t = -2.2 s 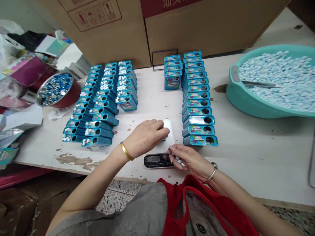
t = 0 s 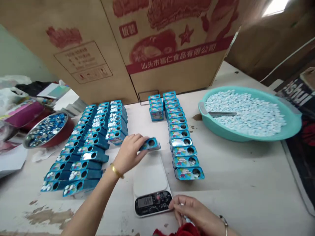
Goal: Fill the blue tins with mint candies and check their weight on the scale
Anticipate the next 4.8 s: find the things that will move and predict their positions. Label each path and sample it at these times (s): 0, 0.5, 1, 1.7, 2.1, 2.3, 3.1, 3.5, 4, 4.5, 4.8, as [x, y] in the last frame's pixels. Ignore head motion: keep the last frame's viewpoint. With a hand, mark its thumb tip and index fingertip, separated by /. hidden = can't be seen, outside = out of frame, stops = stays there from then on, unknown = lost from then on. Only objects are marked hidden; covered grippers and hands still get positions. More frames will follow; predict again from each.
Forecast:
blue mint tin: [149, 144] [158, 117] [160, 121] stops
blue mint tin: [116, 138] [116, 138] [123, 145] [147, 176] [147, 176] [147, 176] [147, 175] [143, 177] [146, 179] [145, 179] [149, 173]
handful of white mint candies: [186, 215] [192, 203] [189, 219] outside [185, 223] [178, 209] [159, 193] [161, 190] [164, 190] [163, 189] [172, 192]
left hand: [150, 149]/[150, 140] [155, 122]/[153, 114] [126, 147]/[125, 147] [131, 178]/[127, 169] [123, 194]/[122, 187] [123, 191]/[123, 184] [144, 184]/[152, 177] [141, 185]/[149, 181] [144, 191]/[151, 185] [143, 187]/[148, 181] [149, 179]/[147, 168]
right hand: [174, 203]/[171, 209] [185, 199]/[180, 207] [179, 208]/[175, 206] [192, 235]/[188, 232] [173, 227]/[178, 228] [166, 210]/[171, 213] [159, 180]/[155, 185] [157, 179]/[154, 183] [161, 177]/[157, 181] [160, 177]/[156, 181] [168, 182]/[163, 184]

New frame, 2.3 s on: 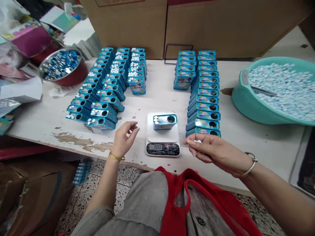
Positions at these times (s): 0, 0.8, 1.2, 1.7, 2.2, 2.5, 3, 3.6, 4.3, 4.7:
handful of white mint candies: [198, 142] [172, 136] [175, 134] [179, 134] [177, 134] [184, 138] [191, 150] [191, 153] [181, 115] [198, 136]
left hand: [139, 129]/[139, 124] [161, 126]/[171, 121] [159, 126]/[169, 122] [162, 129]/[171, 125] [159, 128]/[168, 122] [164, 125]/[165, 115] [146, 118]/[144, 103] [143, 122]/[142, 112] [144, 123]/[143, 113] [136, 120]/[136, 115]
right hand: [186, 140]/[187, 146] [173, 128]/[170, 129] [173, 126]/[171, 127] [176, 126]/[174, 126] [174, 126]/[172, 126] [182, 131]/[177, 131] [188, 141]/[180, 141] [186, 145]/[181, 143] [170, 115]/[165, 109] [189, 127]/[185, 128]

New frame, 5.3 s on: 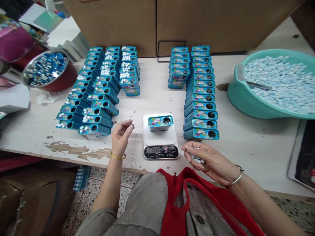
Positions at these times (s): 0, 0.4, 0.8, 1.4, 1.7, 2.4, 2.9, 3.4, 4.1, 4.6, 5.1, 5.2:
blue mint tin: [160, 123] [160, 123] [165, 100] [176, 85] stops
blue mint tin: [130, 87] [130, 87] [130, 87] [126, 81] [131, 87] [161, 125] [161, 125] [161, 125] [163, 127] [158, 127] [159, 125] [160, 124]
handful of white mint candies: [197, 158] [197, 156] [196, 154] [201, 158] [204, 160] [210, 175] [200, 160] [188, 143] [174, 141] [173, 138] [180, 141] [184, 143]
left hand: [133, 127]/[131, 122] [136, 127]/[135, 120] [167, 105]/[168, 96] [146, 82]/[142, 75] [134, 90]/[134, 89] [161, 122]/[155, 114] [133, 136]/[130, 131] [156, 138]/[148, 118] [161, 137]/[172, 137] [158, 134]/[166, 131] [160, 131]/[158, 121] [162, 130]/[156, 119]
right hand: [185, 146]/[183, 150] [172, 116]/[167, 119] [185, 142]/[176, 149] unknown

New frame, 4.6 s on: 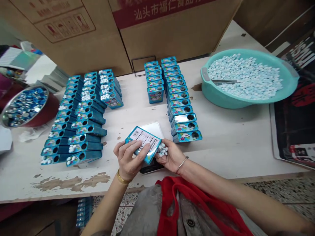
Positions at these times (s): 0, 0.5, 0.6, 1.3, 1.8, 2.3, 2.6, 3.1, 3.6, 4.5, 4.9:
blue mint tin: [144, 144] [147, 140] [147, 138] stops
handful of white mint candies: [162, 150] [169, 152] [173, 153] [194, 170] [196, 178] [188, 168] [182, 164] [195, 172] [195, 177] [186, 165] [187, 166]
left hand: [145, 152]/[151, 147] [148, 146]/[143, 137] [150, 144]/[142, 135] [194, 184]/[195, 177] [193, 185]/[192, 183] [184, 171]/[186, 169] [157, 141]/[159, 137] [191, 173]/[190, 169] [193, 183]/[190, 180] [155, 140]/[156, 137] [128, 142]/[126, 139]
right hand: [158, 141]/[155, 144] [165, 143]/[162, 145] [169, 144]/[165, 147] [187, 160]/[183, 158] [186, 168]/[183, 165] [182, 158]/[180, 155] [178, 155]/[173, 153] [185, 161]/[179, 155] [186, 168]/[179, 162] [182, 156]/[176, 154] [183, 157]/[178, 155]

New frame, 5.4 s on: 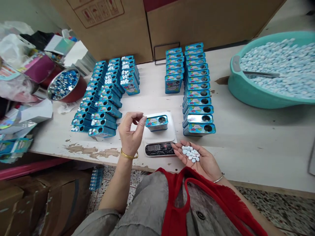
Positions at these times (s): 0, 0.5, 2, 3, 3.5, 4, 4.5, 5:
blue mint tin: [130, 87] [130, 87] [157, 117] [157, 123] stops
handful of white mint candies: [191, 154] [190, 151] [188, 157] [189, 158] [182, 149] [157, 139] [157, 139] [182, 155]
left hand: [145, 119]/[144, 117] [161, 125]/[157, 110] [157, 118]/[156, 118] [132, 128]/[132, 124] [147, 128]/[149, 118] [150, 126]/[151, 122] [153, 135]/[157, 133] [122, 119]/[122, 116]
right hand: [189, 145]/[183, 142] [187, 143]/[181, 141] [184, 147]/[178, 146] [186, 149]/[180, 146] [179, 142]/[173, 139] [154, 132]/[150, 132] [153, 131]/[150, 130] [178, 148]/[173, 147]

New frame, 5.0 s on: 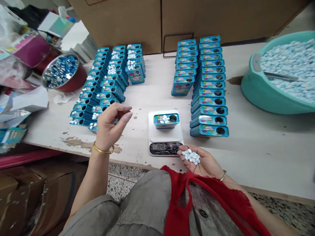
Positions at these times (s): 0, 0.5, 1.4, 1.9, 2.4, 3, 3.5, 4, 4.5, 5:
blue mint tin: [166, 121] [166, 121] [166, 118] [178, 86] [183, 91] stops
blue mint tin: [135, 74] [135, 74] [135, 74] [135, 74] [129, 69] [166, 118] [164, 119] stops
handful of white mint candies: [191, 156] [189, 157] [190, 153] [190, 150] [190, 152] [190, 156] [202, 163] [201, 164] [190, 152] [187, 144]
left hand: [131, 115]/[131, 111] [155, 124]/[158, 115] [170, 124]/[171, 107] [179, 91]/[185, 76] [136, 71]/[133, 66] [169, 118]/[166, 118] [199, 166]/[200, 161] [195, 163]/[197, 161] [185, 149]/[189, 147] [181, 128]/[182, 125]
right hand: [187, 149]/[181, 147] [185, 148]/[179, 146] [184, 144]/[178, 143] [185, 140]/[178, 141] unknown

